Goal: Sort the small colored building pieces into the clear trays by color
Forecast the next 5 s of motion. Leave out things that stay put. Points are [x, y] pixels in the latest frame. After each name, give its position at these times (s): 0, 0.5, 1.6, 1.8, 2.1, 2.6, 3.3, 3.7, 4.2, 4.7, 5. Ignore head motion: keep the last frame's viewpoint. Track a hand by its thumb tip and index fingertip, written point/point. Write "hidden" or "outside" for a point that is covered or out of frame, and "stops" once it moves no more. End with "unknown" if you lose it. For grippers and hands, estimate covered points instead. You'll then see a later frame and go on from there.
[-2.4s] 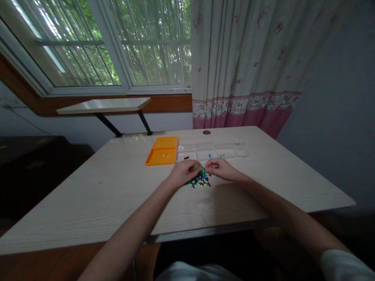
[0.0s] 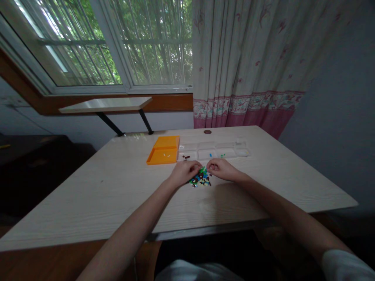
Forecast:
small blue building piece: hidden [204, 166] [203, 167] [206, 165] [211, 156] stops
small yellow building piece: hidden hidden hidden hidden [189, 177] [189, 177] [188, 175] [188, 176] [194, 169] [202, 168] [207, 164]
left hand: [200, 169]/[200, 168] [203, 170]/[201, 169] [200, 170]/[201, 169] [194, 167]/[197, 165] [186, 170]/[189, 171] [184, 176]/[190, 177] [186, 175]/[187, 174] [188, 177]/[187, 176] [194, 170]/[194, 172] [200, 169]/[200, 171] [195, 166]/[196, 167]
right hand: [208, 170]/[208, 171] [203, 169]/[204, 169] [205, 169]/[204, 168] [209, 165]/[206, 164] [215, 158]/[212, 157] [216, 155]/[213, 155] [221, 152]/[218, 152] [215, 157]/[213, 157] [210, 165]/[208, 165] [204, 172]/[203, 171] [209, 165]/[207, 165]

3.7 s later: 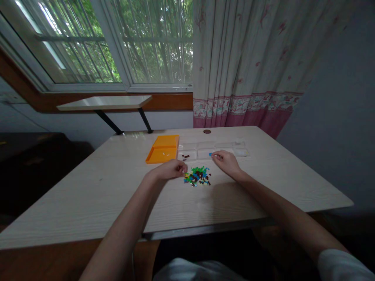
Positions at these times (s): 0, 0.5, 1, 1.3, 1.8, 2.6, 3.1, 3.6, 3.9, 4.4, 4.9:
small yellow building piece: [186, 175] [192, 168] [200, 168] [205, 163] [211, 158] [234, 148] [245, 148] [242, 152] stops
small white building piece: hidden hidden hidden hidden hidden hidden hidden hidden [201, 166] [201, 166] [194, 158]
left hand: [186, 176]/[185, 175] [192, 170]/[192, 171] [199, 169]/[199, 170] [193, 165]/[194, 166] [189, 167]/[194, 166] [189, 168]/[192, 168] [188, 167]/[190, 169] [197, 166]/[197, 166] [201, 168]/[200, 167] [201, 168]/[201, 168] [198, 161]/[195, 161]
right hand: [214, 157]/[212, 156] [208, 165]/[206, 165] [202, 172]/[201, 171] [207, 165]/[205, 165] [212, 159]/[210, 159] [235, 149]/[234, 149] [248, 147]/[247, 146] [207, 165]/[205, 166] [202, 168]/[201, 170] [201, 168]/[201, 170] [203, 180]/[203, 177]

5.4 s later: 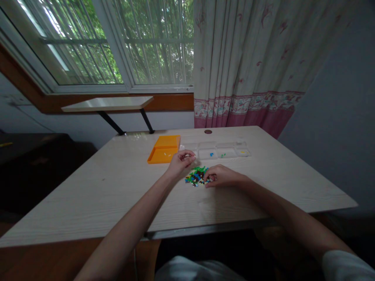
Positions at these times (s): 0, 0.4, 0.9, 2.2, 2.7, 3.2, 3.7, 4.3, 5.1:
small white building piece: [194, 155] [169, 151] [167, 156] stops
small white building piece: [205, 183] [205, 179] [204, 164] [197, 157] [181, 149] [173, 151] [174, 154] stops
small blue building piece: hidden hidden hidden hidden hidden hidden [203, 167] [203, 166] [213, 155]
left hand: [196, 157]/[193, 157] [172, 150]/[171, 151] [193, 162]/[194, 161] [196, 160]/[196, 157] [181, 153]/[180, 152] [173, 152]/[173, 152] [201, 170]/[201, 168] [201, 167]/[200, 167] [191, 167]/[193, 167]
right hand: [206, 187]/[205, 183] [206, 182]/[204, 180] [205, 165]/[204, 166] [209, 169]/[206, 167] [209, 170]/[207, 169] [209, 168]/[208, 169] [205, 168]/[204, 168] [205, 168]/[204, 167] [214, 157]/[213, 156]

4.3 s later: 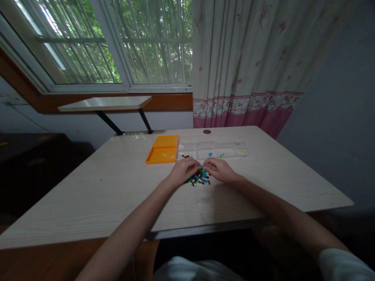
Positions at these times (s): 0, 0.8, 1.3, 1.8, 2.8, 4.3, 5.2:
small blue building piece: [202, 166] [212, 155] stops
small green building piece: hidden hidden hidden hidden [206, 162] [227, 148] [223, 155]
left hand: [200, 168]/[200, 168] [190, 168]/[193, 167] [191, 169]/[191, 170] [197, 165]/[197, 166] [194, 165]/[194, 165] [195, 166]/[195, 168] [203, 168]/[202, 171]
right hand: [204, 168]/[204, 167] [213, 157]/[212, 156] [217, 150]/[217, 151] [205, 165]/[204, 164] [207, 164]/[205, 163] [229, 149]/[228, 148] [205, 168]/[203, 167]

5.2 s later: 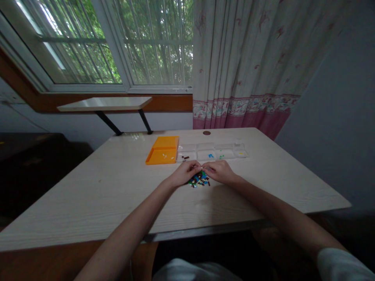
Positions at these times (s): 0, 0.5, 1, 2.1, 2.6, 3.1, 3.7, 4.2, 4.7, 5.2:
small white building piece: [202, 166] [202, 165] [199, 162] [169, 153] [166, 155] stops
small green building piece: hidden hidden hidden hidden [201, 167] [201, 165] [206, 160] [212, 155] [224, 147] [226, 150]
left hand: [202, 169]/[202, 172] [201, 168]/[202, 166] [198, 164]/[199, 161] [168, 154]/[166, 153] [199, 170]/[199, 169] [200, 169]/[199, 168] [195, 164]/[196, 164] [189, 168]/[194, 168] [189, 168]/[192, 168] [194, 164]/[194, 166]
right hand: [204, 169]/[202, 168] [205, 168]/[203, 166] [207, 168]/[201, 166] [207, 166]/[205, 166] [205, 167]/[203, 166] [203, 168]/[201, 166] [207, 162]/[206, 162] [214, 157]/[212, 156] [226, 149]/[225, 148] [221, 154]/[219, 152]

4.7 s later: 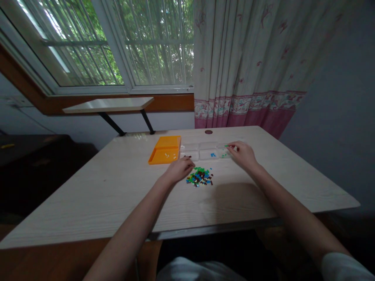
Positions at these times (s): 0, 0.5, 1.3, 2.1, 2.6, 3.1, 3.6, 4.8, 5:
small green building piece: [226, 146] [229, 149] [233, 154] stops
tiny pale building piece: hidden hidden [202, 164] [203, 163] [195, 158] [199, 160] [198, 163] [196, 156] [195, 156]
left hand: [192, 167]/[194, 167] [196, 163]/[196, 165] [203, 165]/[202, 165] [204, 166]/[203, 165] [194, 159]/[196, 160] [193, 164]/[199, 161] [192, 167]/[198, 164] [199, 158]/[197, 159] [197, 156]/[195, 158]
right hand: [229, 148]/[227, 147] [223, 153]/[221, 151] [206, 167]/[204, 166] [205, 165]/[204, 166] [212, 165]/[210, 165] [211, 166]/[208, 164] [211, 165]/[208, 165] [213, 164]/[209, 165] [214, 164]/[211, 165]

